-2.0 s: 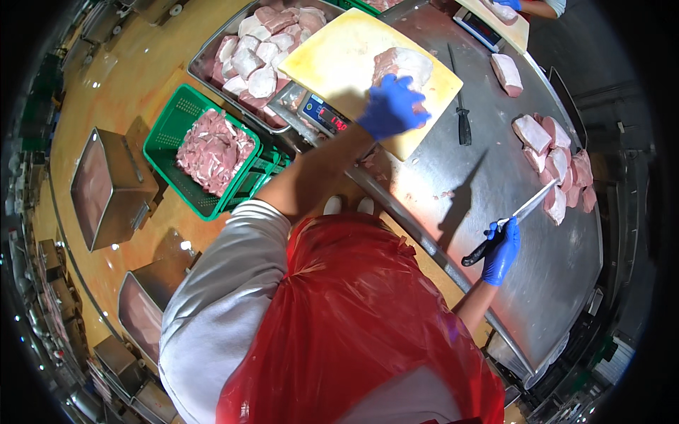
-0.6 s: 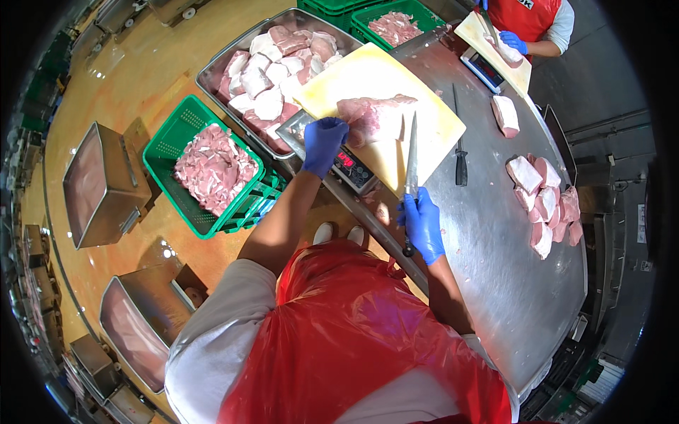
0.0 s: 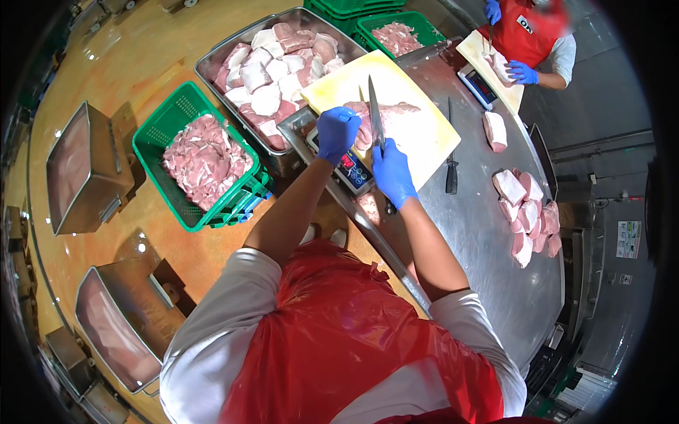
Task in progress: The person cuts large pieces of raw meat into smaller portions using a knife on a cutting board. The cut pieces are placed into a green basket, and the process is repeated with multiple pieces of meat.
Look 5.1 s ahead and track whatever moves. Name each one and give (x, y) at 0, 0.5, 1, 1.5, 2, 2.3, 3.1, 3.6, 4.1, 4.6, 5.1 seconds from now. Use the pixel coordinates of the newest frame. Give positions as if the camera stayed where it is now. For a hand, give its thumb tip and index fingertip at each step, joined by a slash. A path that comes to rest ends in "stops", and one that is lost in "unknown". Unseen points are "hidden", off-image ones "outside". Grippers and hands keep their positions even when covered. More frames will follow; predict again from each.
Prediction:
long knife with black handle: (378, 127) (387, 191) (364, 124) (374, 126) (451, 127) (422, 136) (362, 115) (429, 199) (404, 139) (381, 130) (440, 186)
thick pink meat trimming: hidden (344, 123) (349, 122) (235, 119) hidden hidden hidden hidden hidden hidden hidden
left hand: (357, 121)/(354, 125) (329, 110)/(326, 112) (351, 122)/(345, 121) (223, 117)/(221, 113) (371, 128)/(363, 122) (391, 105)/(387, 94) (358, 144)/(354, 142) (243, 145)/(239, 144) (385, 107)/(390, 95) (379, 147)/(368, 149) (367, 159)/(359, 155)
right hand: (378, 149)/(383, 152) (399, 222)/(406, 220) (363, 152)/(366, 155) (378, 154)/(386, 153) (441, 130)/(436, 132) (408, 148)/(408, 148) (370, 149)/(372, 147) (437, 223)/(442, 222) (401, 150)/(395, 151) (395, 151)/(399, 150) (448, 194)/(451, 193)

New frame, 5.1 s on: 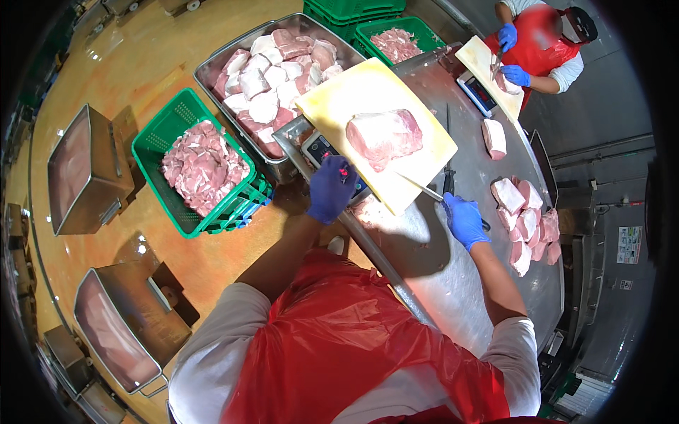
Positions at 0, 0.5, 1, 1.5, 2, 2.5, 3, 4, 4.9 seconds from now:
long knife with black handle: (434, 195) (372, 150) (413, 182) (422, 137) (360, 117) (393, 181) (363, 159) (459, 253) (399, 192)
left hand: (359, 168)/(351, 165) (361, 171)/(359, 169) (231, 158)/(226, 159) (388, 181)/(389, 172) (245, 158)/(244, 149) (360, 134)/(354, 129) (332, 134)/(328, 137) (375, 141)/(391, 142) (355, 162)/(351, 160)
right hand: (443, 202)/(445, 201) (385, 161)/(386, 159) (425, 208)/(430, 210) (412, 160)/(416, 163) (365, 148)/(369, 147) (399, 213)/(402, 209) (372, 181)/(377, 178) (449, 262)/(445, 266) (414, 215)/(416, 210)

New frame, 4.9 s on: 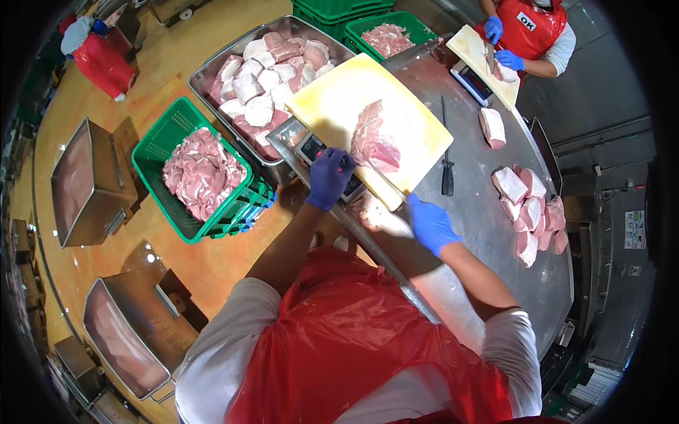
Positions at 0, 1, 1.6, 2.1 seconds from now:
long knife with black handle: (395, 188) (460, 204) (478, 252) (415, 188)
left hand: (348, 160)/(344, 157) (227, 158)/(222, 147) (396, 146)/(395, 103) (368, 154)/(358, 150)
right hand: (412, 210)/(414, 205) (457, 223)/(457, 227) (469, 258)/(464, 262) (413, 210)/(417, 210)

